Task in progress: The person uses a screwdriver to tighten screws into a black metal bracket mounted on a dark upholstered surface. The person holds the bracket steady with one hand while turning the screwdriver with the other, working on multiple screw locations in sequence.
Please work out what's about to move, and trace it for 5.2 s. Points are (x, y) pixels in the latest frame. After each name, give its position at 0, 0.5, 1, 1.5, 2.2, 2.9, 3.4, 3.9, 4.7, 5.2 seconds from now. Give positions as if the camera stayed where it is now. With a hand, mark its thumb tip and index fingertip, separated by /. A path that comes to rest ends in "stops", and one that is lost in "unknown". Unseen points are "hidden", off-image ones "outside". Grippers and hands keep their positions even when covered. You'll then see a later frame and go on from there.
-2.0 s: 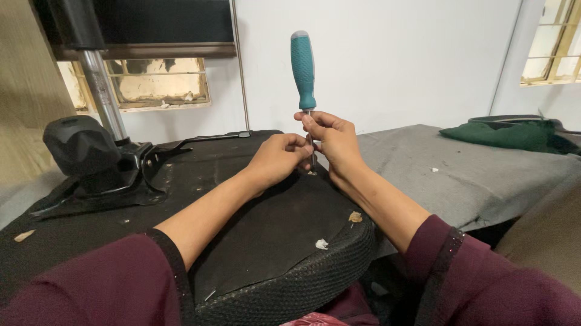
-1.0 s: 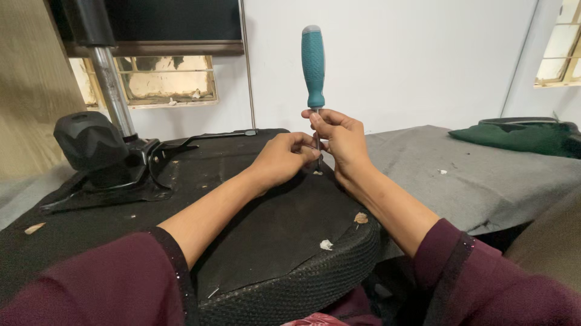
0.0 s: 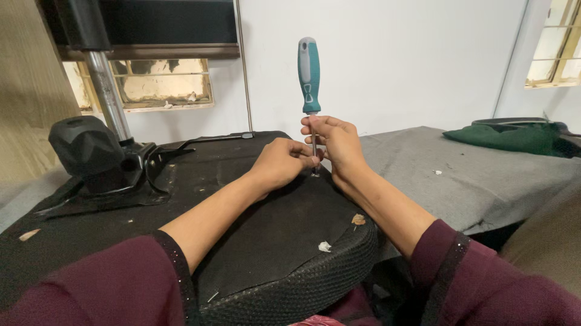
teal and grey screwdriver: (310, 96) (310, 96) (316, 94) (312, 97) (318, 96) (328, 91) (339, 93) (337, 102) (323, 105) (334, 112)
left hand: (315, 162)/(313, 162) (318, 166)/(308, 167) (318, 162)/(311, 169) (311, 173)/(314, 171) (311, 171)/(314, 173) (315, 172)/(306, 178) (317, 171)/(311, 179) (311, 160)/(308, 166) (318, 155)/(306, 166) (312, 167)/(313, 171)
right hand: (311, 121)/(305, 126) (313, 123)/(306, 126) (320, 118)/(308, 123) (317, 121)/(306, 124) (322, 119)/(311, 124) (329, 113)/(318, 119) (338, 114)/(326, 119) (336, 122)/(325, 128) (330, 123)/(318, 131) (337, 136)/(329, 135)

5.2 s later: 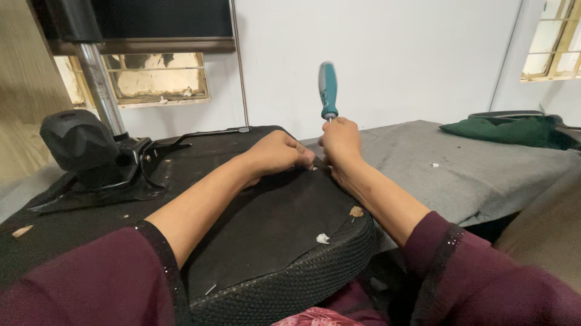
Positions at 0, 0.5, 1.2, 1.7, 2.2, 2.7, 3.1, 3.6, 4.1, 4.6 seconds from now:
teal and grey screwdriver: (330, 105) (321, 97) (312, 86) (305, 91) (293, 93) (320, 91) (301, 92) (295, 93) (314, 90) (326, 88)
right hand: (333, 130)/(324, 129) (330, 114)/(318, 122) (317, 111)/(305, 118) (311, 112)/(300, 121) (296, 123)/(297, 123) (309, 117)/(305, 118) (309, 117)/(299, 118) (295, 119)/(298, 121) (333, 99)/(309, 111) (338, 93)/(312, 106)

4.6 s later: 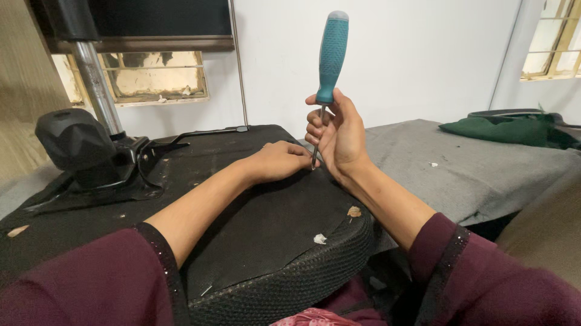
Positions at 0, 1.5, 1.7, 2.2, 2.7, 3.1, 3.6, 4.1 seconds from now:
teal and grey screwdriver: (327, 85) (336, 88) (335, 87) (336, 87) (337, 87) (341, 89) (355, 95) (340, 85)
left hand: (312, 164)/(312, 166) (312, 169)/(304, 174) (312, 167)/(294, 175) (311, 166)/(300, 162) (305, 163)/(297, 166) (310, 165)/(307, 165) (300, 167)/(314, 164) (293, 169)/(312, 166)
right hand: (338, 90)/(312, 103) (348, 95)/(324, 111) (346, 94)/(324, 111) (346, 93)/(325, 110) (347, 93)/(325, 110) (350, 94)/(331, 112) (363, 101)/(342, 120) (352, 92)/(332, 111)

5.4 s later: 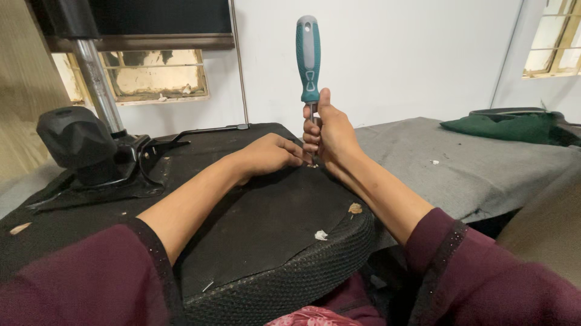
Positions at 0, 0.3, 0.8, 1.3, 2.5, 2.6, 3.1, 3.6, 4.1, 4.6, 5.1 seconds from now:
teal and grey screwdriver: (310, 85) (312, 86) (339, 92) (313, 85) (320, 79) (318, 79) (307, 82) (311, 87) (295, 91) stops
left hand: (298, 164)/(306, 162) (304, 164)/(310, 163) (307, 168)/(306, 168) (309, 166)/(299, 168) (307, 164)/(296, 166) (310, 165)/(303, 165) (313, 165)/(300, 168) (310, 169)/(299, 169) (311, 169)/(300, 172) (310, 168)/(301, 169) (312, 167)/(306, 166)
right hand: (325, 88)/(307, 117) (320, 92)/(309, 116) (312, 104)/(318, 116) (301, 115)/(296, 114) (309, 104)/(300, 103) (307, 105)/(298, 102) (305, 110)/(308, 114) (312, 113)/(302, 119) (295, 119)/(300, 121) (292, 120)/(294, 122) (295, 115)/(295, 122)

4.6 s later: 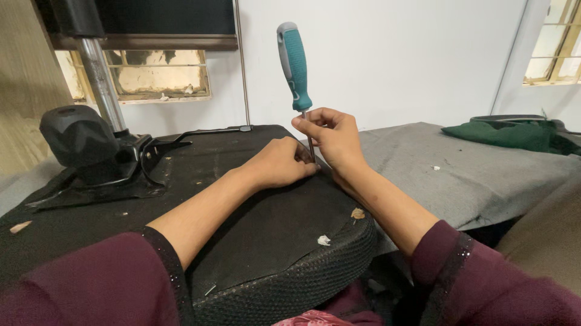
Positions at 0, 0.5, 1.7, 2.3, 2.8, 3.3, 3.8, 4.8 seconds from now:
teal and grey screwdriver: (300, 92) (302, 91) (313, 90) (315, 89) (315, 90) (323, 90) (319, 88) (326, 87)
left hand: (313, 170)/(304, 170) (315, 169)/(309, 167) (315, 171)/(305, 171) (314, 170)/(304, 173) (315, 170)/(304, 171) (313, 170)/(303, 171) (314, 154)/(318, 150) (318, 157)/(314, 154)
right hand: (296, 121)/(298, 124) (300, 117)/(300, 123) (303, 117)/(306, 122) (305, 118)/(305, 119) (306, 114)/(305, 118) (318, 113)/(308, 113) (318, 112)/(317, 103) (325, 92)/(318, 93)

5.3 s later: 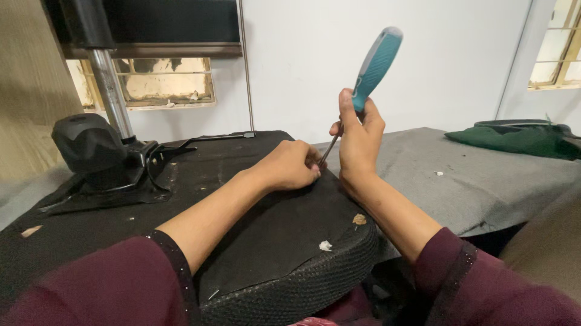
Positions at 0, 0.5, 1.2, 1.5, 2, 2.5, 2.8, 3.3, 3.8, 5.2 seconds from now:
teal and grey screwdriver: (362, 91) (369, 96) (379, 105) (344, 126) (340, 140) (360, 162) (357, 141) (336, 126) (189, 100) outside
left hand: (315, 169)/(319, 165) (318, 170)/(316, 169) (315, 161)/(312, 160) (319, 153)/(317, 150) (315, 148)/(312, 146) (301, 167)/(295, 169) (345, 206)/(332, 181) (350, 224)/(340, 185) (242, 211)/(246, 183) outside
right hand: (344, 95)/(338, 103) (351, 96)/(347, 105) (356, 108)/(359, 109) (334, 143)/(333, 140) (323, 156)/(324, 148) (352, 182)/(365, 173) (349, 151)/(352, 151) (339, 110)/(328, 120) (181, 102)/(178, 86) outside

